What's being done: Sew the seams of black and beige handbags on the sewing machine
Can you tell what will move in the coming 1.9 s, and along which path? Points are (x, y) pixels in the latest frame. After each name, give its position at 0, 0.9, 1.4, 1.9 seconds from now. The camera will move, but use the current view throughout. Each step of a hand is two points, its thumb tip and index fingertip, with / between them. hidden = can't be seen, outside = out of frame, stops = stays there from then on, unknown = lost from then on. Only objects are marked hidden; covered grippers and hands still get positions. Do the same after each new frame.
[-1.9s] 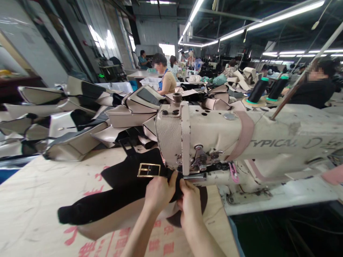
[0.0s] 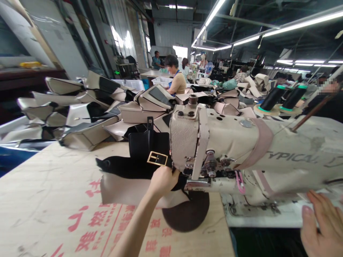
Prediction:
black and beige handbag: (140, 175) (135, 179) (135, 180) (89, 212)
left hand: (176, 172)/(178, 170) (176, 170)/(177, 172) (178, 199)/(173, 187) (127, 207)/(130, 197)

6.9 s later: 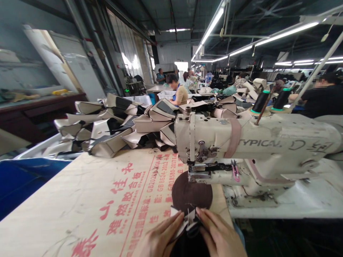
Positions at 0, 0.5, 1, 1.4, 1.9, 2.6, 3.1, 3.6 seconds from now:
black and beige handbag: (188, 236) (189, 236) (184, 230) (184, 216) (184, 219) (184, 230) (188, 232) (187, 228)
left hand: (180, 236)/(186, 215) (180, 236)/(186, 215) (178, 209)/(186, 195) (182, 210)/(189, 202) (194, 194)/(181, 205) (192, 197)/(187, 206) (178, 218)/(186, 206) (182, 212)/(187, 211)
right hand: (204, 230)/(196, 210) (201, 225)/(191, 212) (198, 203)/(190, 198) (199, 205)/(190, 202) (196, 209)/(197, 216) (199, 208)/(193, 209) (200, 211)/(194, 210) (201, 212)/(194, 212)

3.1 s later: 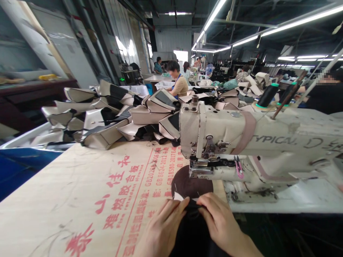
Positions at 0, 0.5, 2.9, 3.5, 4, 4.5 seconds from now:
black and beige handbag: (191, 232) (189, 228) (163, 190) (147, 201) (149, 192) (150, 192)
left hand: (180, 216)/(188, 204) (184, 210)/(189, 209) unknown
right hand: (203, 209)/(197, 208) (204, 210)/(197, 210) (192, 170)/(187, 172) (193, 172)/(186, 174) (192, 170)/(186, 173) (191, 168)/(186, 171)

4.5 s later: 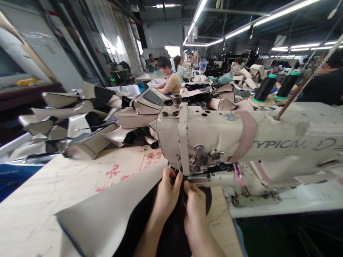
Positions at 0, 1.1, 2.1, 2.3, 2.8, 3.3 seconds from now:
black and beige handbag: (134, 218) (137, 221) (139, 219) (138, 221) (138, 219) (142, 216)
right hand: (184, 181)/(179, 183) (192, 183)/(189, 189) (291, 196)/(300, 183) (284, 201)/(292, 190) (297, 193)/(306, 177) (293, 192)/(304, 178)

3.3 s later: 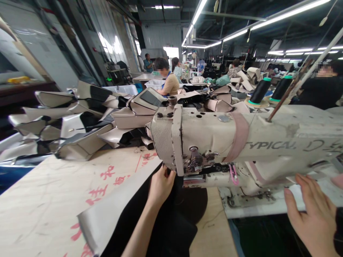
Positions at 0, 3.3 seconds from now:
black and beige handbag: (137, 218) (101, 252)
left hand: (173, 170)/(172, 174) (133, 233)/(127, 226)
right hand: (286, 193)/(297, 179) (190, 220)/(186, 201)

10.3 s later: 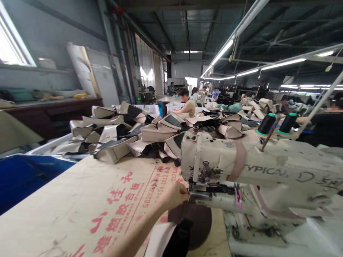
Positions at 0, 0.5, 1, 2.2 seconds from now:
black and beige handbag: hidden (167, 256) (196, 253) (175, 256)
left hand: (185, 193)/(184, 197) (151, 250)/(148, 220) (168, 233)/(179, 211) (168, 237)/(179, 227)

